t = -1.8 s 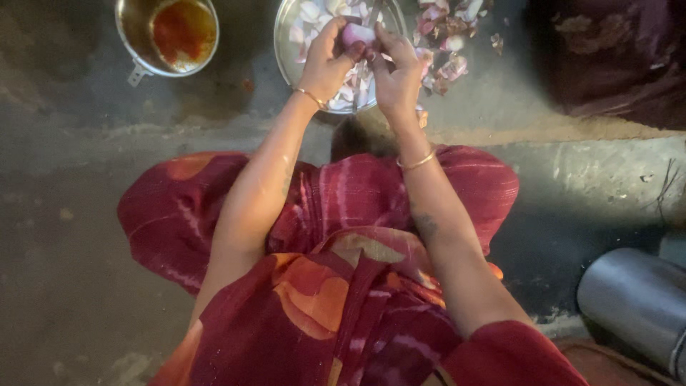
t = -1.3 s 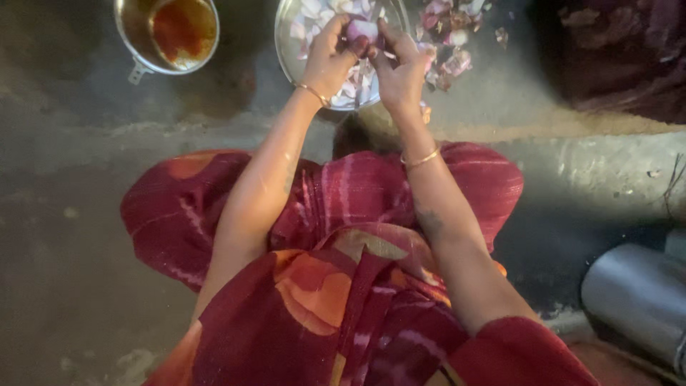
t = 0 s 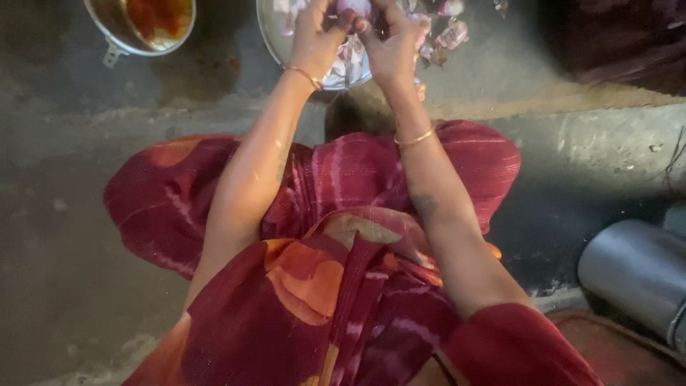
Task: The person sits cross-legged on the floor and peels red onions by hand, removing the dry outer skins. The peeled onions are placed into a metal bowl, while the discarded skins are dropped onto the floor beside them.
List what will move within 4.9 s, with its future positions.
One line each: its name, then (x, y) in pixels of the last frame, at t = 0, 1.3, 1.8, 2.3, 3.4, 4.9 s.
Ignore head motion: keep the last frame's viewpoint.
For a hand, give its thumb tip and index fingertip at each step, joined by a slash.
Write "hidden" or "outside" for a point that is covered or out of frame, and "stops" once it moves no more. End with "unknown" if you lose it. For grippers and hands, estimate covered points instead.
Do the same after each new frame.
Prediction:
small peeled onion: (353, 7) (368, 16) (378, 18) (369, 32) (361, 23) hidden
left hand: (353, 17)/(350, 10) (363, 20)/(362, 11) (369, 20)/(370, 18) (358, 32)/(359, 36) (350, 34)/(350, 34) (322, 27)/(327, 20)
right hand: (356, 23)/(366, 2) (369, 33)/(380, 8) (378, 30)/(389, 2) (365, 44)/(374, 17) (362, 37)/(364, 20) (368, 23)/outside

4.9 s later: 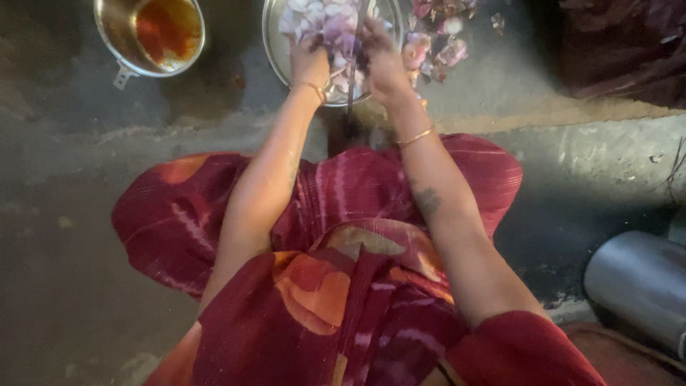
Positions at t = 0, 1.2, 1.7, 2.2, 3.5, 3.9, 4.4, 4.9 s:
whole red onion: hidden hidden hidden hidden (352, 37) (354, 40) (354, 37) (344, 53)
left hand: (324, 45)/(329, 39) (320, 34)/(278, 23) (320, 29)/(270, 20) (339, 16)/outside (357, 59)/(350, 9) (360, 61)/(356, 14) (361, 57)/(349, 14) (349, 64)/(341, 28)

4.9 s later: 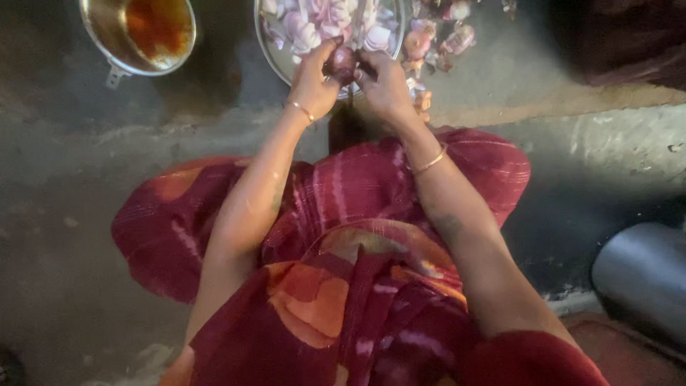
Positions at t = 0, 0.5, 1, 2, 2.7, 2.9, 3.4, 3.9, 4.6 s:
whole red onion: (342, 62) (334, 64) (343, 49) (342, 55) (339, 64) (337, 68) (342, 46) (470, 64) (499, 73)
left hand: (347, 73)/(339, 36) (343, 73)/(331, 46) (338, 52)/(332, 32) (353, 71)/(342, 35) (347, 74)/(341, 58) (348, 80)/(338, 59) (354, 67)/(330, 32) (453, 52)/(470, 40) (480, 79)/(490, 47)
right hand: (356, 72)/(359, 52) (352, 73)/(359, 62) (369, 69)/(384, 36) (356, 71)/(360, 46) (354, 75)/(355, 66) (353, 80)/(354, 70) (384, 83)/(390, 73) (456, 92)/(495, 37) (518, 68)/(514, 51)

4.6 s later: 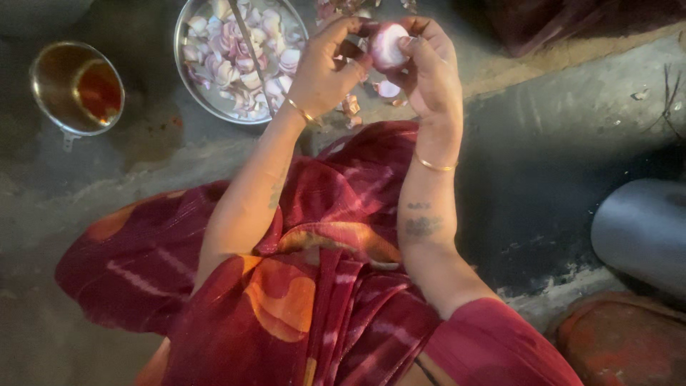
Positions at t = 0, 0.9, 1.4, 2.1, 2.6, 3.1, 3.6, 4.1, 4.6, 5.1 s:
whole red onion: (389, 47) (385, 59) (400, 40) (396, 40) (395, 32) (386, 51) (384, 44) (379, 49) (377, 53) (382, 40)
left hand: (370, 57)/(368, 25) (365, 59)/(364, 42) (353, 23)/(355, 21) (377, 68)/(375, 32) (375, 48)/(368, 30) (347, 33)/(336, 8) (370, 71)/(361, 23) (366, 79)/(352, 36) (352, 63)/(350, 38) (369, 64)/(350, 34)
right hand: (405, 38)/(402, 23) (392, 48)/(390, 29) (418, 43)/(412, 18) (406, 48)/(406, 14) (403, 43)/(408, 6) (403, 54)/(398, 25) (400, 47)/(391, 14) (392, 54)/(383, 17) (390, 55)/(384, 22) (397, 37)/(399, 18)

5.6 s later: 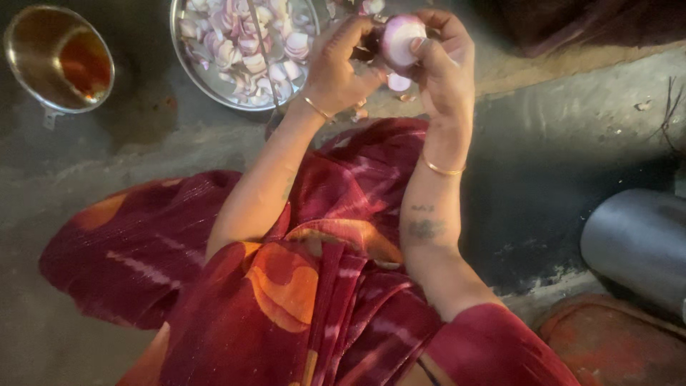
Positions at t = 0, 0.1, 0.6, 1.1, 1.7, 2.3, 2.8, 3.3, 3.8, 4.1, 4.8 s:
whole red onion: (403, 41) (401, 42) (400, 44) (407, 49) (407, 63) (411, 61) (414, 55) (445, 56) (428, 61) stops
left hand: (384, 68)/(378, 32) (387, 70)/(380, 26) (381, 70)/(372, 36) (371, 52)/(371, 50) (406, 94)/(392, 47) (411, 88)/(395, 51) (400, 73)/(388, 69) (427, 85)/(404, 63) (410, 75)/(408, 51) (399, 51)/(400, 33) (388, 29)/(380, 26)
right hand: (416, 40)/(419, 16) (414, 43)/(416, 17) (412, 46)/(415, 17) (427, 45)/(420, 9) (419, 53)/(404, 34) (422, 49)/(410, 33) (433, 36)/(417, 23) (481, 23)/(452, 31) (447, 31)/(432, 32) (442, 36)/(424, 35) (448, 33)/(437, 32)

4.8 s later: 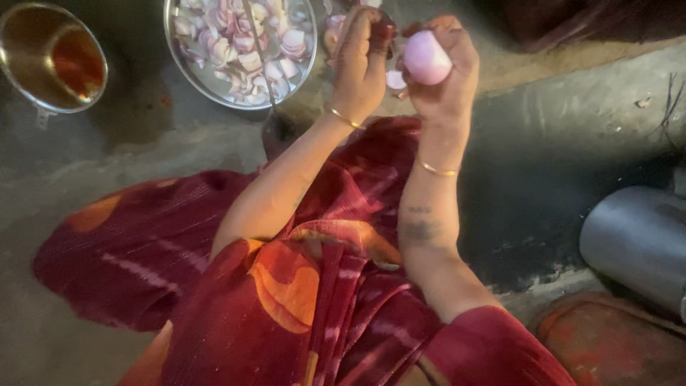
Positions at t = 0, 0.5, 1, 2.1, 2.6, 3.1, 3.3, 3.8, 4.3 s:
whole red onion: (427, 57) (426, 50) (426, 47) (421, 51) (414, 57) (416, 56) (420, 46) (427, 42) (416, 40)
left hand: (389, 27)/(381, 24) (401, 45)/(400, 32) (354, 27)/(354, 14) (401, 76)/(391, 44) (390, 64)/(379, 48) (386, 65)/(383, 44) (390, 64)/(387, 39) (370, 49)/(376, 24) (407, 71)/(398, 17)
right hand: (450, 31)/(438, 30) (465, 21)/(430, 13) (453, 42)/(424, 19) (438, 53)/(428, 23) (432, 62)/(419, 35) (435, 57)/(422, 26) (439, 46)/(435, 15) (447, 44)/(436, 15) (423, 61)/(422, 8)

